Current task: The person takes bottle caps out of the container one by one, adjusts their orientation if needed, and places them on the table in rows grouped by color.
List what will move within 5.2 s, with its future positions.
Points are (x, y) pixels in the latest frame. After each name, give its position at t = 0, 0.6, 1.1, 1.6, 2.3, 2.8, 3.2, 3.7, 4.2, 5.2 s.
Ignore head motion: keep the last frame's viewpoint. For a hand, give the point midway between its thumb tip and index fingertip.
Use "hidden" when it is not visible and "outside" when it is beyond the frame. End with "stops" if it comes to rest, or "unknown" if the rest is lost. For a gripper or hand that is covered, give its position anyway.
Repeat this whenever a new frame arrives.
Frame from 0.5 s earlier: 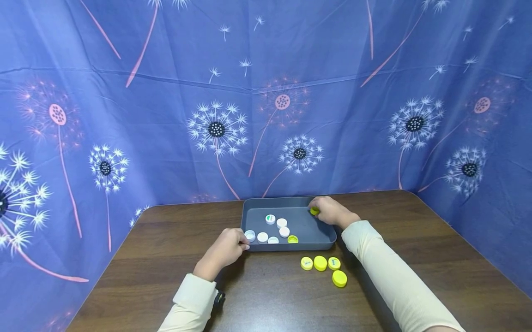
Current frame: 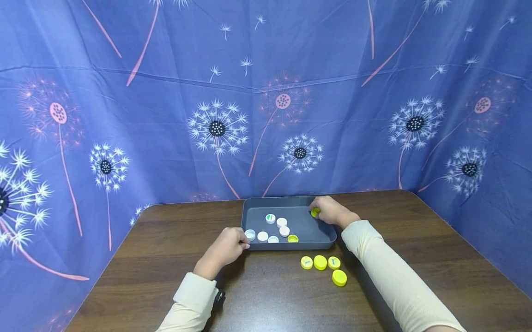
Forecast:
yellow bottle cap: (315, 212) (314, 212) (315, 207) (316, 208) (323, 218) (330, 235) (325, 249) (324, 269) (323, 275) (325, 277)
right hand: (319, 214) (318, 215) (316, 209) (315, 211) (326, 221) (336, 239) (332, 256) (329, 275) (330, 284) (334, 284)

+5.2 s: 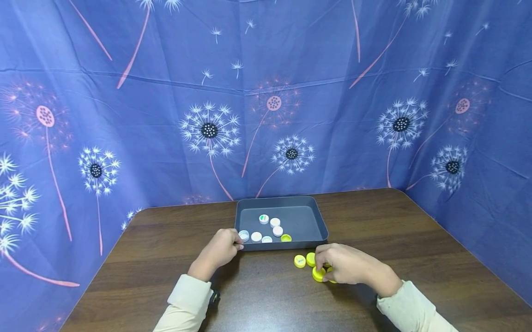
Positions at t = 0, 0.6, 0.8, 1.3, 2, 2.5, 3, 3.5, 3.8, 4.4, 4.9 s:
right hand: (327, 281) (324, 277) (322, 273) (320, 252) (298, 233) (295, 232) (293, 240) stops

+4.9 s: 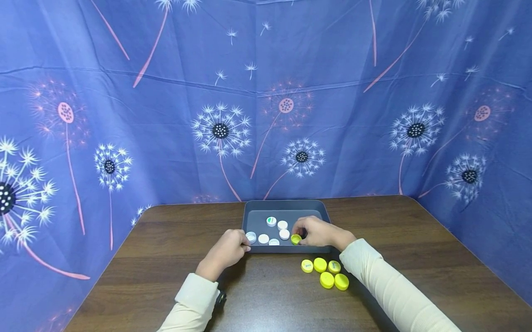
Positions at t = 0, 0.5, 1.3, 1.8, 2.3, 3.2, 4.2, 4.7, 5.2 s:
yellow bottle cap with label: (296, 239) (297, 236) (304, 236) (308, 255) (311, 268) (312, 281) stops
right hand: (301, 243) (302, 239) (304, 240) (312, 260) (319, 275) (319, 289) (319, 276) (327, 249) (330, 248)

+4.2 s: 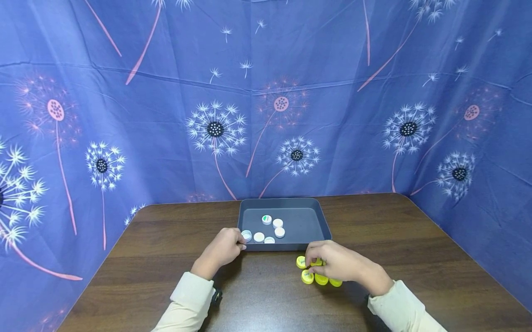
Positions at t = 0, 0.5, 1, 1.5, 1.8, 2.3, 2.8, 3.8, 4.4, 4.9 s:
left hand: (249, 249) (249, 248) (249, 248) (249, 248) (250, 248) (265, 231) (283, 220) (288, 233) (285, 231) (283, 237)
right hand: (314, 273) (322, 246) (325, 245) (328, 248) stops

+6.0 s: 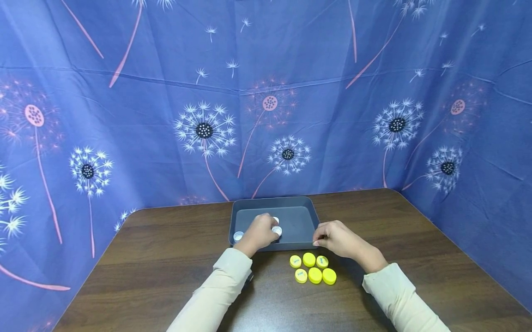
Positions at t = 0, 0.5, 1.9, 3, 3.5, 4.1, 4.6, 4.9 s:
white bottle cap: (277, 231) (271, 234) (267, 260) (270, 263) stops
left hand: (281, 235) (278, 237) (272, 267) (272, 267) (273, 264) (268, 235) (271, 233) (271, 238)

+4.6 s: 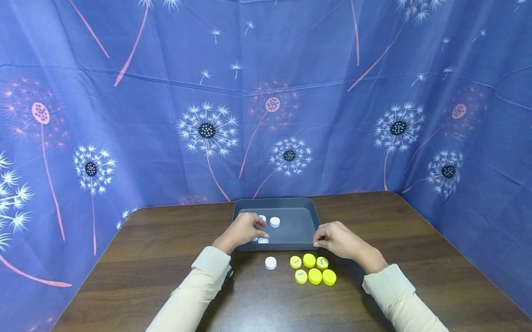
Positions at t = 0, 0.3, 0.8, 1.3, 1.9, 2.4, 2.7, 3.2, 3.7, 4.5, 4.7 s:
white bottle cap: (263, 241) (263, 240) (264, 238) (263, 238) (263, 236) (262, 233) (263, 237) (266, 249) (267, 257) (268, 272) (270, 274)
left hand: (272, 234) (271, 239) (271, 241) (268, 242) (271, 240) (270, 237) (272, 239) (278, 252) (275, 263) (273, 281) (273, 285)

